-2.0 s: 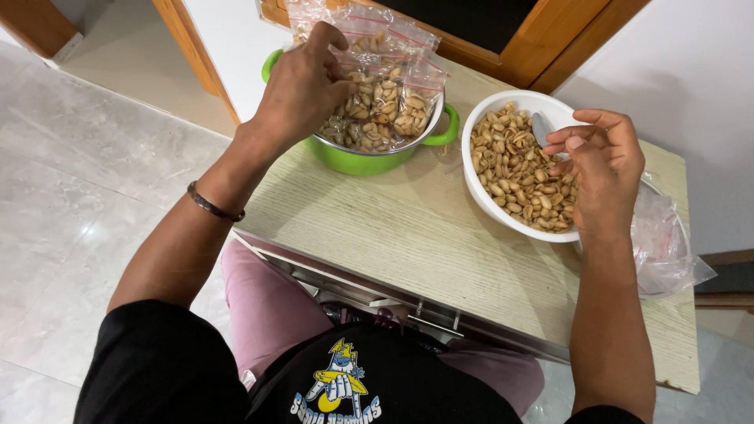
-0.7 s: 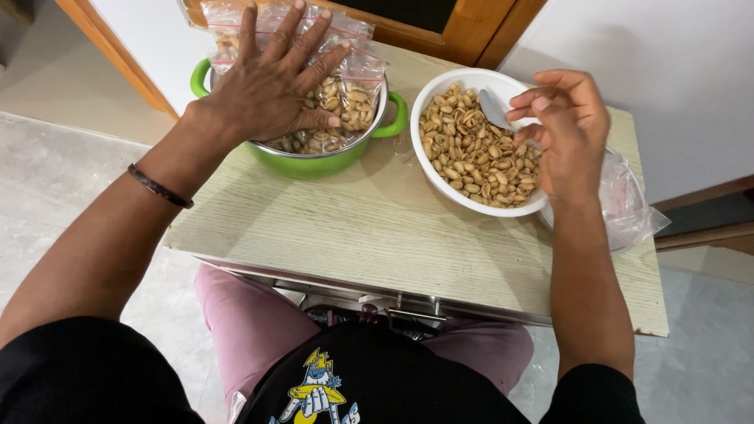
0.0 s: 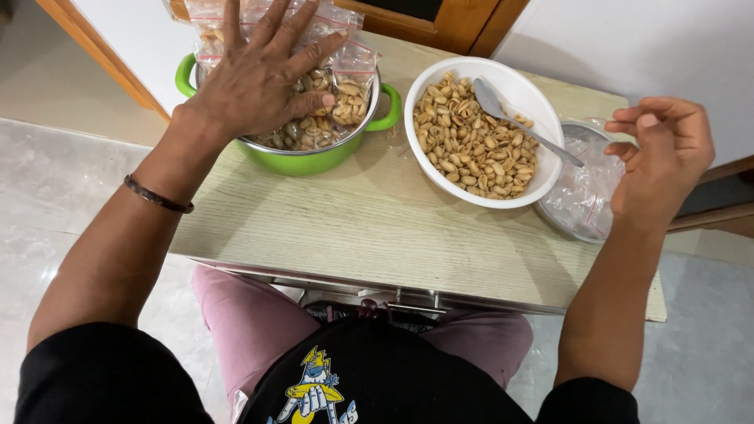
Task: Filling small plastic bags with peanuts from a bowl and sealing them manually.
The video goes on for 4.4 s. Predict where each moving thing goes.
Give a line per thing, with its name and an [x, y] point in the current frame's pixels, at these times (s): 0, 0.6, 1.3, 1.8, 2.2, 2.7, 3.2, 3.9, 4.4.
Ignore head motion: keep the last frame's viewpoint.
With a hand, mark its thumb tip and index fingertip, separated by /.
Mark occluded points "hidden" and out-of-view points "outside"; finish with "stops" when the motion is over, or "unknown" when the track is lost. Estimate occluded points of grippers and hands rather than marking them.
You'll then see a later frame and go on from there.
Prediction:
small clear zip bag: hidden hidden hidden [612, 124] [624, 115] [627, 121] [518, 55] [498, 75] [478, 71]
left hand: [333, 97]/[345, 31] [331, 80]/[327, 14] [328, 81]/[324, 20] [328, 80]/[323, 23] [326, 79]/[317, 19] [328, 67]/outside [512, 110]/[507, 18] [500, 97]/[503, 35] [489, 89]/[491, 40]
right hand: [643, 120]/[644, 108] [633, 145]/[636, 118] [577, 146]/[572, 145] [626, 123]/[621, 123] [663, 116]/[654, 121] [668, 124]/[660, 126] [549, 56]/[547, 59] [507, 85]/[502, 94] [492, 77]/[485, 88]

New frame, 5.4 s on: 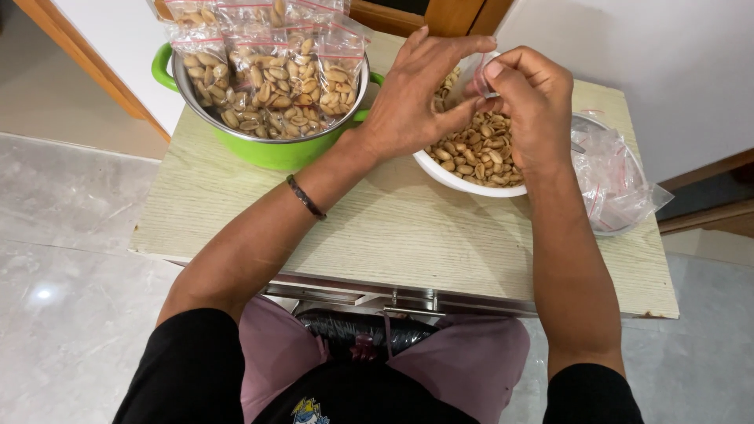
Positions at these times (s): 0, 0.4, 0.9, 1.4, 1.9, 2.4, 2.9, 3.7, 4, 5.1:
small clear zip bag: [474, 78] [472, 76] [471, 82] [467, 85] [475, 91] [454, 89] [465, 89] [469, 94] [473, 86] [470, 95]
left hand: [476, 102]/[490, 46] [474, 94]/[488, 47] [478, 111]/[494, 49] [472, 109]/[487, 59] [484, 105]/[483, 35] [447, 85]/[476, 41] [483, 113]/[483, 33] [475, 113]/[492, 41] [480, 105]/[484, 36] [478, 117]/[495, 54]
right hand: [488, 67]/[482, 79] [498, 67]/[492, 73] [485, 82]/[479, 91] [487, 83]/[481, 90] [502, 73]/[503, 55] [480, 73]/[485, 74] [476, 73]/[482, 80] [483, 81]/[468, 94] [497, 75]/[478, 88] [506, 82]/[487, 92]

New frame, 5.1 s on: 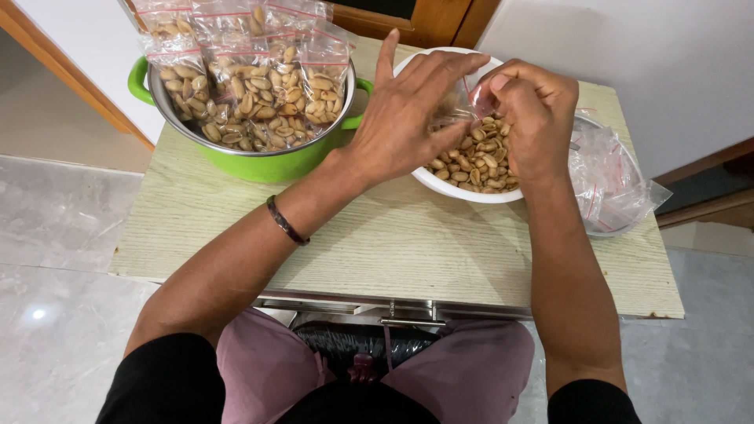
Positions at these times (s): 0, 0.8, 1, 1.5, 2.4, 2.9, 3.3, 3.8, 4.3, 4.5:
small clear zip bag: [459, 100] [449, 86] [461, 81] [468, 80] [471, 77] [462, 90] [457, 97] [455, 104] [452, 102] [450, 98]
left hand: [469, 122]/[483, 57] [421, 39]/[430, 18] [464, 86]/[466, 72] [449, 77]/[452, 87] [449, 71]/[450, 82] [462, 112]/[480, 56] [467, 109]/[480, 55] [467, 104]/[481, 62] [466, 101]/[481, 61] [457, 101]/[477, 58]
right hand: [496, 85]/[477, 97] [478, 73]/[481, 76] [480, 77]/[478, 80] [496, 71]/[498, 72] [491, 72]/[510, 88] [474, 80]/[457, 64] [480, 82]/[454, 85] [483, 78]/[452, 88] [486, 73]/[453, 81] [491, 67]/[460, 82]

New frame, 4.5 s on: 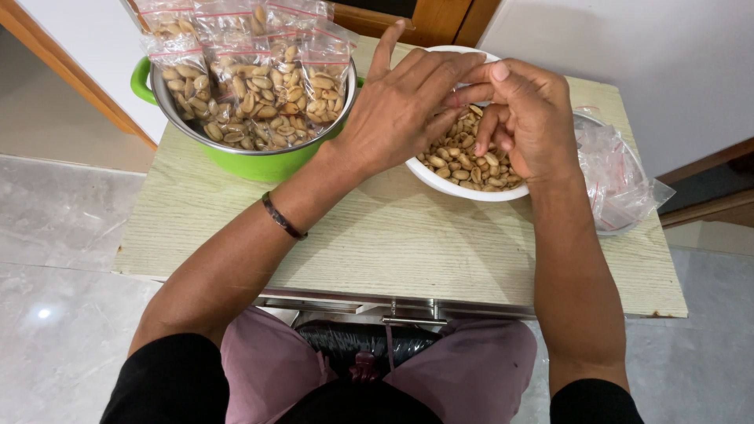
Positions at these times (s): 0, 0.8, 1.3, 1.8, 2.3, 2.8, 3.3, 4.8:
metal spoon: [574, 144] [574, 144] [514, 102] [531, 65] [576, 107] [515, 104] [513, 98] [556, 83]
small clear zip bag: [451, 98] [434, 86] [428, 75] [431, 77] [436, 86] [438, 93] stops
left hand: [459, 100]/[478, 57] [465, 101]/[457, 39] [459, 87]/[436, 31] [460, 88]/[438, 32] [467, 100]/[456, 45] [468, 112]/[462, 54] stops
right hand: [492, 66]/[462, 81] [575, 40]/[564, 32] [550, 118]/[550, 95] [566, 37]/[554, 43] [646, 27]/[611, 75] [535, 62]/[522, 85] [538, 63]/[520, 81] [632, 25]/[582, 67]

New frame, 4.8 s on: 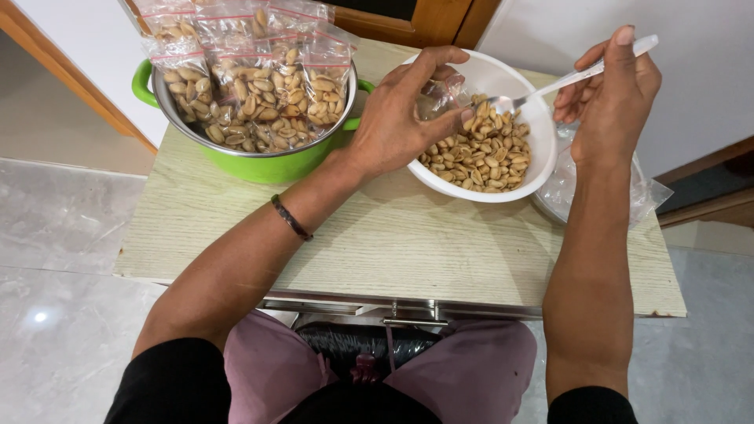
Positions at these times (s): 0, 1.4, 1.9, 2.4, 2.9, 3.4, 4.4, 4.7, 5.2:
metal spoon: [556, 85] [544, 78] [546, 74] [586, 75] [567, 74] [585, 69] [587, 74] [604, 88] [585, 86]
left hand: [469, 117]/[464, 60] [464, 133]/[471, 64] [466, 130]/[467, 61] [467, 133]/[473, 66] [466, 135]/[474, 71] [467, 128]/[471, 68] [469, 120]/[464, 64] stops
right hand: [630, 27]/[581, 69] [617, 35]/[567, 60] [607, 45]/[574, 53] [664, 45]/[621, 55] [627, 56]/[597, 59] [658, 59]/[626, 51] [649, 46]/[614, 57] [664, 47]/[627, 63] [659, 52]/[615, 63]

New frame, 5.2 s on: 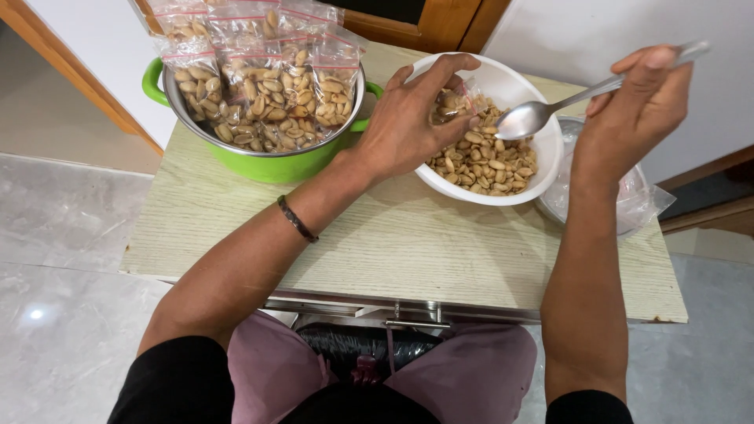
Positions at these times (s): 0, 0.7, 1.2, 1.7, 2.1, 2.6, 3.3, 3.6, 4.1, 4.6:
metal spoon: [594, 91] [531, 100] [553, 95] [559, 92] [560, 88] [558, 89] [534, 100] [533, 105] [506, 134] [506, 134]
left hand: [476, 123]/[472, 67] [474, 124]/[473, 68] [473, 123]/[473, 66] [474, 123]/[473, 68] [470, 123]/[472, 67] [462, 115]/[475, 70] [468, 123]/[477, 76] [462, 123]/[477, 73] [466, 121]/[479, 73] [462, 140]/[482, 72]
right hand: [666, 59]/[622, 68] [574, 50]/[545, 81] [609, 43]/[572, 76] [618, 43]/[580, 72] [621, 41]/[580, 71] [620, 42]/[580, 69] [569, 54]/[541, 85] [577, 50]/[555, 81] [522, 86]/[518, 74] [486, 101]/[489, 103]

